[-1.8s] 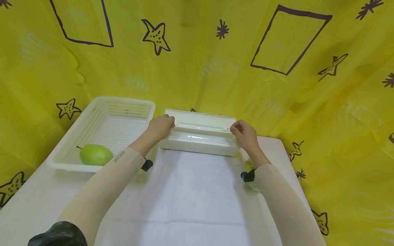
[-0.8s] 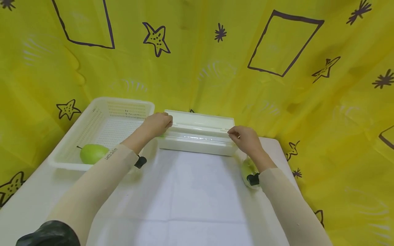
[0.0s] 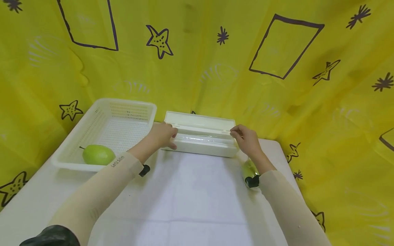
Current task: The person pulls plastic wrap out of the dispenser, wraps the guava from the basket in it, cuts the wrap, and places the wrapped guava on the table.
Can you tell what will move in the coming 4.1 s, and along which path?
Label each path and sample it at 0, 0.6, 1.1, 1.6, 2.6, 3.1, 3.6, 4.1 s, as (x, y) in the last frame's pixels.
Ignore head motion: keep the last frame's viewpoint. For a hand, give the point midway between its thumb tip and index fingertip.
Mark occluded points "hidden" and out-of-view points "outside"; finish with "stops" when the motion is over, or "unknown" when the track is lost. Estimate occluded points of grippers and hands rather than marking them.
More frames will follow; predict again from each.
clear plastic wrap sheet: (203, 136) (203, 134) (203, 131) (204, 128) (205, 125) (206, 123) (207, 121) (208, 120)
left hand: (176, 143) (176, 126) (176, 120) (177, 115) (179, 108) (180, 106) (180, 104) (180, 102)
right hand: (234, 132) (236, 128) (239, 124) (242, 121) (249, 115) (252, 113) (254, 110) (257, 109)

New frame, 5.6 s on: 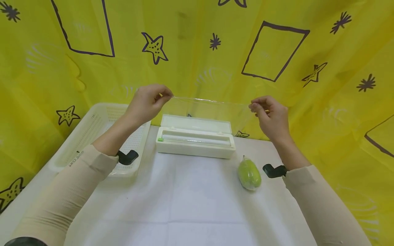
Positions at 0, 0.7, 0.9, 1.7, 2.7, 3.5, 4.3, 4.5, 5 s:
clear plastic wrap sheet: (205, 118) (205, 116) (205, 115) (208, 117) (209, 113) (212, 146) (211, 187) (214, 185) (218, 182)
left hand: (173, 97) (172, 94) (172, 94) (175, 100) (174, 92) (181, 165) (188, 236) (199, 231) (210, 227)
right hand: (256, 103) (260, 100) (261, 99) (270, 101) (280, 96) (292, 139) (281, 212) (284, 212) (291, 208)

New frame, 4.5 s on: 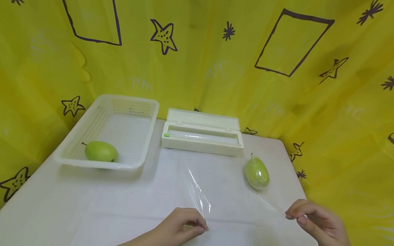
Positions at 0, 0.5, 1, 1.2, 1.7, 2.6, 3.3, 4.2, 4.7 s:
clear plastic wrap sheet: (224, 184) (229, 179) (217, 187) (213, 189) (209, 190) (208, 187) (212, 190) stops
left hand: (207, 231) (219, 227) (182, 239) (174, 240) (168, 244) (170, 234) (153, 193) (102, 150) (101, 148)
right hand: (300, 216) (307, 213) (276, 230) (262, 234) (250, 236) (241, 231) (229, 204) (146, 159) (117, 155)

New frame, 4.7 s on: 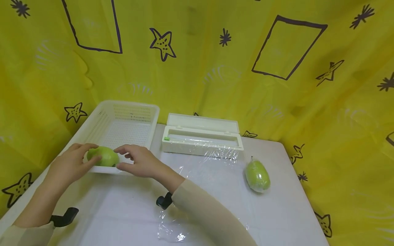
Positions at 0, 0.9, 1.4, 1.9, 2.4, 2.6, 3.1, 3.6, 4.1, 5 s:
green guava with stem: (103, 156) (104, 153) (102, 148) (102, 140) (110, 142) (115, 140) (134, 140) (161, 147) (180, 153) (196, 176)
left hand: (102, 152) (109, 150) (108, 144) (107, 139) (116, 141) (118, 141) (127, 142) (155, 149) (177, 157) (196, 181)
right hand: (118, 159) (109, 154) (108, 149) (114, 136) (124, 130) (130, 130) (147, 133) (172, 142) (191, 150) (211, 174)

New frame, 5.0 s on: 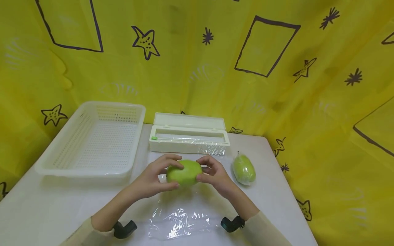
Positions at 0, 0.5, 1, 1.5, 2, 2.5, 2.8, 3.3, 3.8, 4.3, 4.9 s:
clear plastic wrap sheet: (187, 195) (187, 195) (187, 195) (187, 195) (187, 195) (187, 195) (187, 195) (191, 197) (192, 182) (191, 172) (190, 165)
green guava with stem: (184, 173) (192, 184) stops
left hand: (184, 178) (195, 190) (200, 192) (199, 192) (198, 192) (186, 197) (170, 222) (153, 238) (150, 223) (151, 203) (151, 190)
right hand: (199, 171) (206, 184) (209, 186) (208, 186) (209, 186) (221, 190) (229, 220) (232, 229) (237, 214) (233, 191) (225, 182)

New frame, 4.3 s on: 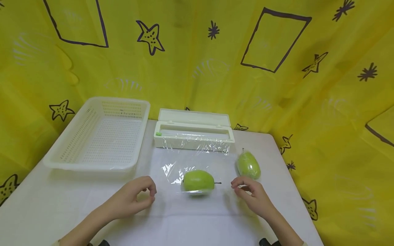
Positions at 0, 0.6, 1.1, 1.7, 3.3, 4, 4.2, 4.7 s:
left hand: (154, 198) (155, 186) (153, 188) (167, 192) (197, 184) (193, 228) (188, 201) (186, 177)
right hand: (237, 189) (229, 179) (222, 174) (218, 173) (202, 185) (199, 183) (200, 183) (198, 186)

